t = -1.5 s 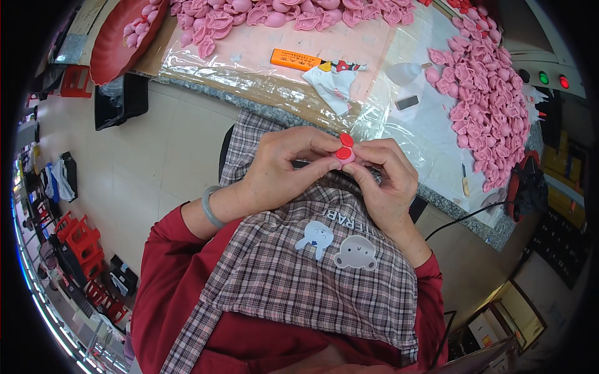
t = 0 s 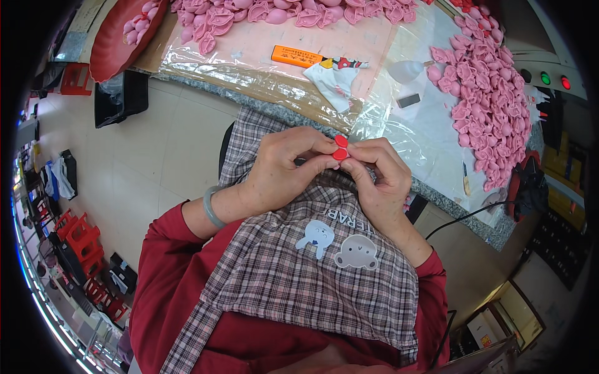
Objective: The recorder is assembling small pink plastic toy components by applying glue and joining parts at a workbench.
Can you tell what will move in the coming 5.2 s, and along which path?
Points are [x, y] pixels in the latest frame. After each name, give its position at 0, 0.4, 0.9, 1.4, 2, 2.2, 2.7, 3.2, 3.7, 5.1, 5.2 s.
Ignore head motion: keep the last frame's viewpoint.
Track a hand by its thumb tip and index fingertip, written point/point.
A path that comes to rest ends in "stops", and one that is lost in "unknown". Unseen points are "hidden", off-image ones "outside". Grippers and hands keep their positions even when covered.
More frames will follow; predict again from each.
left hand: [335, 160]/[335, 151] [333, 159]/[338, 146] [337, 162]/[332, 128] [339, 154]/[344, 131] unknown
right hand: [347, 162]/[349, 149] [351, 159]/[356, 146] [344, 159]/[365, 141] [345, 156]/[354, 130] [340, 162]/[353, 141] [341, 162]/[352, 141] [340, 163]/[351, 140] [346, 156]/[351, 131] [343, 159]/[358, 128] [343, 159]/[352, 141] [344, 155]/[352, 137]

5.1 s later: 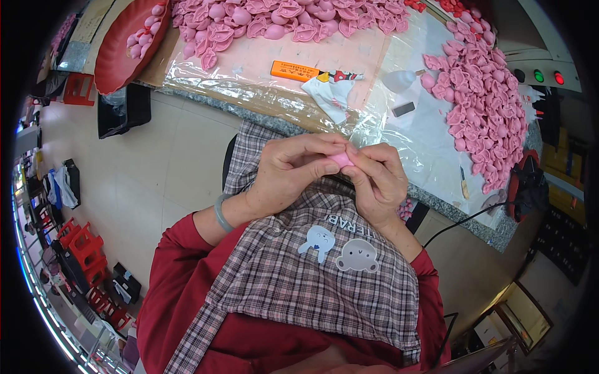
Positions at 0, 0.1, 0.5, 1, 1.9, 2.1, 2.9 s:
left hand: [332, 166]/[340, 151] [333, 164]/[341, 146] [335, 158]/[344, 134] [340, 163]/[346, 140] [338, 169]/[345, 148] [336, 170]/[343, 150] [329, 164]/[338, 144]
right hand: [341, 168]/[349, 150] [342, 164]/[349, 147] [344, 157]/[352, 137] [355, 161]/[354, 150] [343, 165]/[345, 155] [340, 167]/[345, 157] [334, 166]/[339, 153]

